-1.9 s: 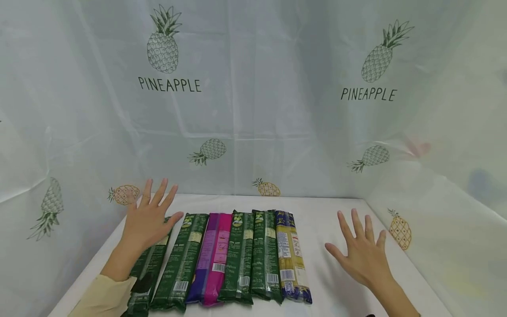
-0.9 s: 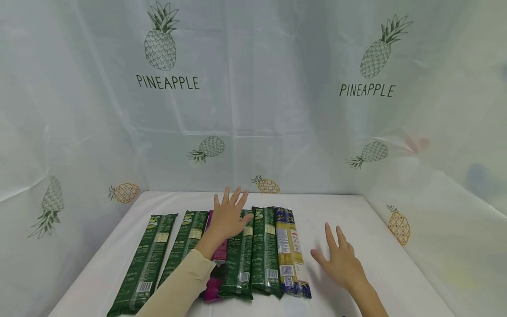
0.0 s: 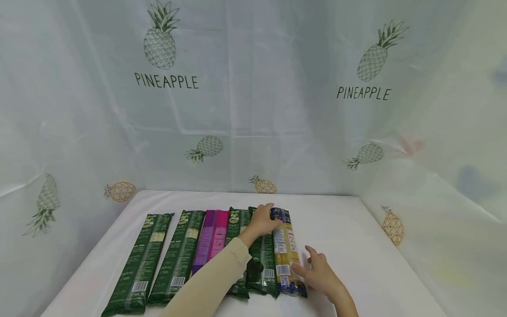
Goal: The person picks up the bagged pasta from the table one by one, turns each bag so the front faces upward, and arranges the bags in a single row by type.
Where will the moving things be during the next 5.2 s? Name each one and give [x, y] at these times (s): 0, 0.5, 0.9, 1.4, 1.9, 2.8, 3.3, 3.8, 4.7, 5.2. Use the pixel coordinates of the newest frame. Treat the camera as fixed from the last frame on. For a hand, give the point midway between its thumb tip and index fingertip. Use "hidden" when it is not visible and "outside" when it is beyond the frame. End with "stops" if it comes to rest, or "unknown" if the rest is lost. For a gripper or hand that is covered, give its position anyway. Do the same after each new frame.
yellow and blue spaghetti bag: [287, 250] [288, 250] [287, 250] [288, 249] [288, 247] [273, 234] [269, 232] [270, 232] [268, 231] [265, 231]
left hand: [279, 214] [279, 219] [279, 221] [284, 219] [285, 218] [267, 201] [261, 197] [263, 198] [265, 196] [259, 195]
right hand: [300, 260] [294, 265] [293, 267] [292, 265] [294, 262] [279, 251] [275, 245] [273, 247] [274, 245] [278, 241]

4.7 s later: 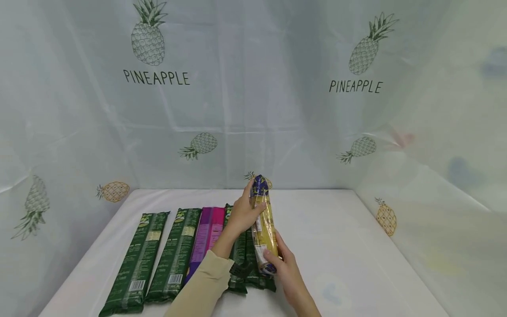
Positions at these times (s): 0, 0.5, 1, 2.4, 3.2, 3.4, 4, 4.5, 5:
left hand: [260, 192] [254, 191] [252, 192] [254, 192] [249, 194] [249, 194] [252, 195] [253, 195] [256, 201]

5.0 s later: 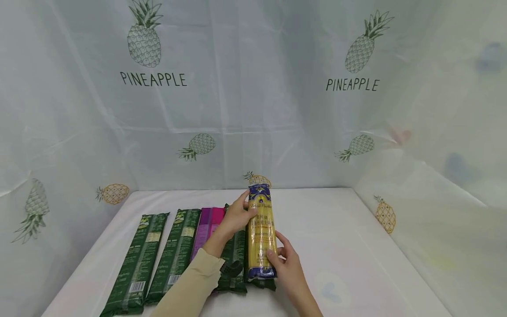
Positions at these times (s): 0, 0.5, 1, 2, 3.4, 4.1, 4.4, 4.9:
yellow and blue spaghetti bag: [261, 232] [289, 235] [316, 236] [315, 238] [319, 236] stops
left hand: [254, 200] [278, 205] [303, 212] [305, 220] [309, 220] [310, 222] [307, 229] [265, 215]
right hand: [272, 243] [300, 248] [329, 248] [329, 249] [335, 248] [338, 250] [334, 250] [303, 255]

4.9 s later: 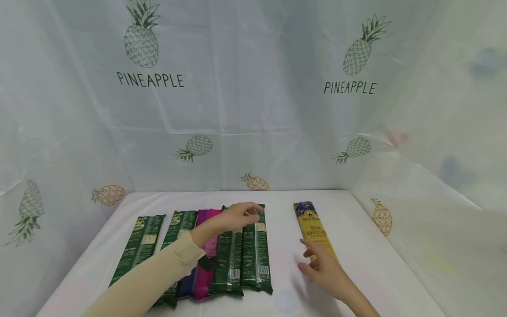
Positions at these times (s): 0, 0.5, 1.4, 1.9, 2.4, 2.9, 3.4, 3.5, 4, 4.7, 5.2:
pink and purple spaghetti bag: [202, 254] [202, 254] [202, 254] [201, 251] [201, 252] [202, 246] [210, 232] [213, 232] [231, 235] [240, 229] [238, 228]
left hand: [262, 217] [207, 213] [198, 219] [201, 218] [204, 219] [202, 208] [205, 195] [208, 195] [229, 196] [242, 196] [237, 196]
right hand: [300, 258] [254, 257] [207, 260] [201, 268] [201, 270] [205, 258] [218, 247] [221, 247] [238, 249] [245, 247] [240, 245]

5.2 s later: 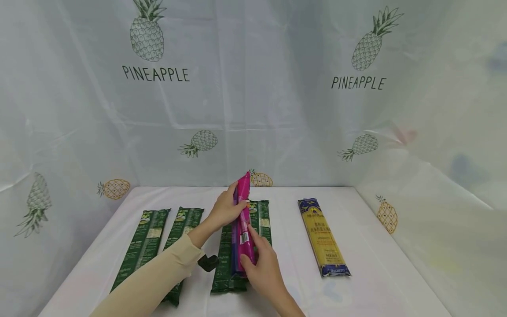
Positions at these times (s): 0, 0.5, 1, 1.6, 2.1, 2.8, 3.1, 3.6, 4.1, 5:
pink and purple spaghetti bag: [242, 225] [245, 219] [248, 223] [249, 221] [248, 220] [247, 222] [247, 221] [250, 227] [251, 228] [260, 232]
right hand: [244, 241] [255, 231] [252, 236] [250, 236] [250, 237] [248, 234] [260, 228] [257, 236] [259, 234] [269, 239]

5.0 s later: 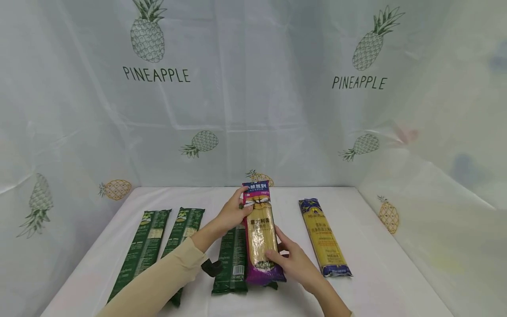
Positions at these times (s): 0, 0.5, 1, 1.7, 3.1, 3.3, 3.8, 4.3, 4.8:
pink and purple spaghetti bag: [261, 232] [289, 239] [299, 241] stops
left hand: [251, 197] [278, 207] [287, 213] [289, 212] [288, 213] [287, 215] [267, 206] [256, 207] [256, 210]
right hand: [270, 240] [301, 248] [310, 247] [310, 246] [311, 250] [312, 252] [288, 250] [269, 254] [260, 258]

